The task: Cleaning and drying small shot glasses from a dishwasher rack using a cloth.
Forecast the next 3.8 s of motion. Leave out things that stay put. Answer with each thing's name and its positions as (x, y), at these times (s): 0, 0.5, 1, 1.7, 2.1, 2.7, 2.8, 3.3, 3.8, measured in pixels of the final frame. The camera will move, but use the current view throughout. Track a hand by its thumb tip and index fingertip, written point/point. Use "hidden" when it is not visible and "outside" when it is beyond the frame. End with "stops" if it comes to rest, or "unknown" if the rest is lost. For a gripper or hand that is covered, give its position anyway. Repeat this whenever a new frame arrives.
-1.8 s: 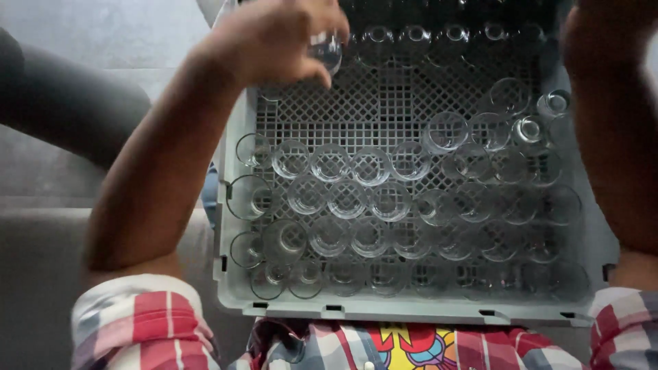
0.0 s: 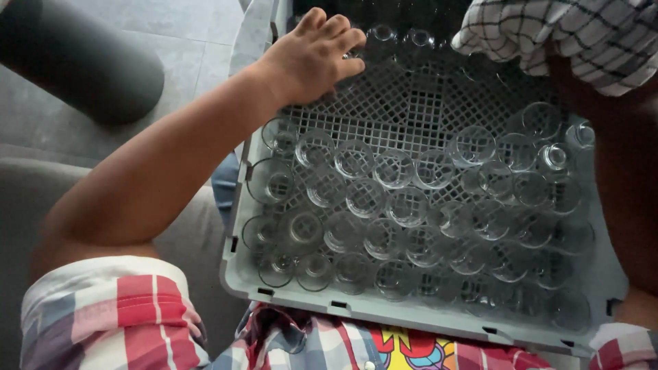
white checkered cloth: hidden hidden (569, 48) (538, 32) (514, 32) (541, 15) (566, 4) (477, 37) (509, 46)
clear shot glass: (344, 64) (357, 67) (400, 58) (496, 37) (490, 34) (461, 23) (462, 15) outside (471, 8)
left hand: (324, 68)/(356, 66) (351, 90)/(373, 47) unknown

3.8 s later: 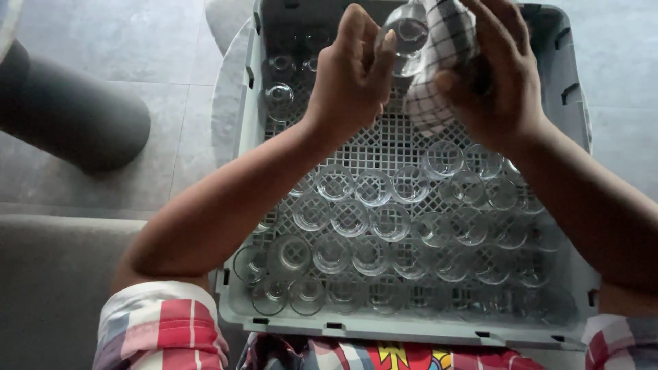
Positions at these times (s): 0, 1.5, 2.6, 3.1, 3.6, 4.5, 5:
white checkered cloth: (442, 67) (451, 60) (463, 82) (463, 84) (469, 86) (465, 89) (463, 87)
clear shot glass: (405, 39) (427, 49) (436, 55) (438, 53) (446, 58) (442, 51) (444, 47)
left hand: (393, 37)/(379, 49) (410, 47)/(417, 16) (423, 74)/(437, 37) (423, 72)/(431, 32) (425, 71)/(433, 38) (424, 74)/(430, 26) (426, 65)/(428, 12)
right hand: (440, 74)/(463, 0) (441, 91)/(470, 60) (444, 90)/(455, 45) (444, 90)/(459, 54) (447, 100)/(458, 58) (457, 91)/(480, 30) (450, 102)/(469, 43)

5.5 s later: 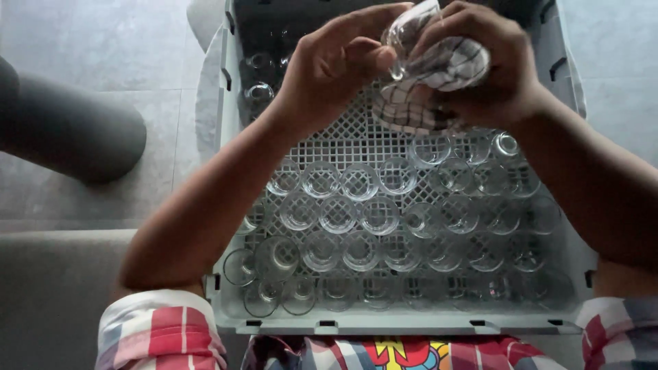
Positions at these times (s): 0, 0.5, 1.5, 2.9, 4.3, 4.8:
white checkered cloth: (430, 80) (428, 79) (438, 87) (426, 88) (422, 94) (427, 88)
clear shot glass: (413, 39) (413, 35) (414, 36) (413, 40) (417, 34) (422, 25)
left hand: (387, 59)/(398, 8) (392, 63)/(395, 9) (406, 78)/(415, 34) (406, 80)/(403, 13) (415, 71)/(419, 29) (403, 76)/(402, 8)
right hand: (420, 87)/(428, 45) (415, 80)/(426, 39) (435, 76)/(432, 30) (468, 107)/(424, 40) (428, 59)/(424, 39) (420, 69)/(429, 50)

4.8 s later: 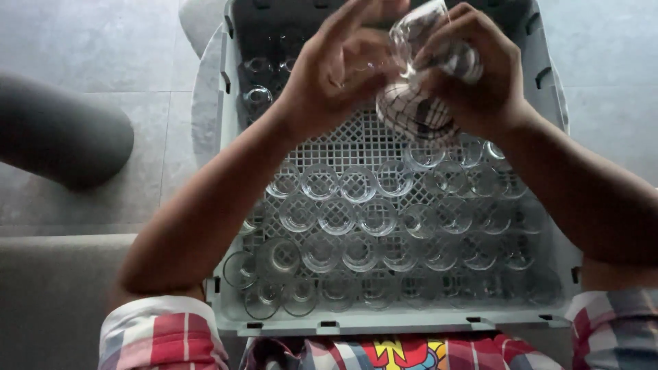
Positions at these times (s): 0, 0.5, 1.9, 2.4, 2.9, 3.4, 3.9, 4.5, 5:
white checkered cloth: (424, 95) (419, 105) (419, 100) (422, 151) (447, 182) (431, 180) (414, 186) (413, 183) (408, 176)
clear shot glass: (419, 36) (412, 49) (417, 37) (426, 88) (444, 135) (424, 125) (416, 112) (405, 124) (398, 120)
left hand: (401, 84)/(401, 19) (394, 75)/(405, 21) (393, 71)/(401, 20) (404, 93)/(426, 74) (415, 172)/(417, 90) (403, 164)/(406, 106) (396, 151)/(400, 116) (390, 163)/(392, 97) (384, 152)/(384, 95)
right hand: (417, 77)/(425, 59) (415, 87)/(417, 71) (424, 89)/(419, 61) (427, 128)/(432, 109) (439, 193)/(445, 158) (425, 170)/(424, 144) (431, 169)/(418, 123) (413, 176)/(413, 145) (403, 168)/(406, 139)

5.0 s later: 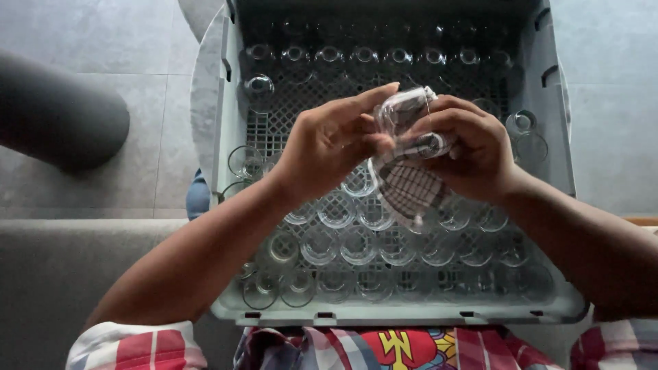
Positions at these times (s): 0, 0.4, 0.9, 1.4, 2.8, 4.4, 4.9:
white checkered cloth: (411, 173) (425, 197) (473, 109) (451, 106) (452, 142) hidden hidden
clear shot glass: (404, 116) (419, 115) (345, 54) (381, 108) (300, 84) (294, 84) (294, 84)
clear shot glass: (484, 107) (484, 107) (484, 107) (484, 107) (484, 107) (484, 107) (447, 99)
left hand: (389, 148)/(391, 89) (400, 140)/(412, 115) (309, 61)/(345, 40) (355, 96)/(386, 107) (300, 105)/(310, 55) (256, 137)/(263, 128) (458, 113)/(467, 117)
right hand: (406, 165)/(410, 135) (444, 159)/(440, 127) (498, 90)/(524, 20) (455, 122)/(477, 60) (462, 97)/(470, 96) unknown

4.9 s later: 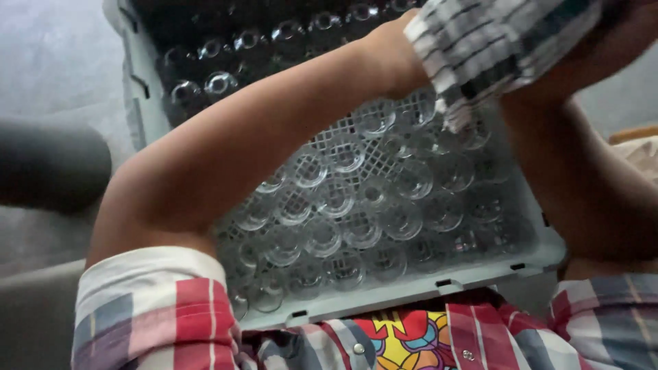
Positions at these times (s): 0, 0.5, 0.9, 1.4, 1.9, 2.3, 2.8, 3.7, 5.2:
white checkered cloth: hidden hidden (382, 121) (392, 104) (342, 87) (349, 112) (366, 138) (386, 50) (363, 155)
clear shot glass: (379, 66) (312, 72) (350, 134) (326, 110) (307, 105) (305, 116) (324, 121) (275, 87) (337, 177)
left hand: (426, 61)/(438, 62) (318, 108)/(288, 32) (354, 168)/(351, 111) (342, 148)/(302, 88) (335, 136)/(272, 42) (336, 151)/(258, 31) (327, 162)/(326, 79) (302, 132)/(266, 38) (337, 142)/(350, 162)

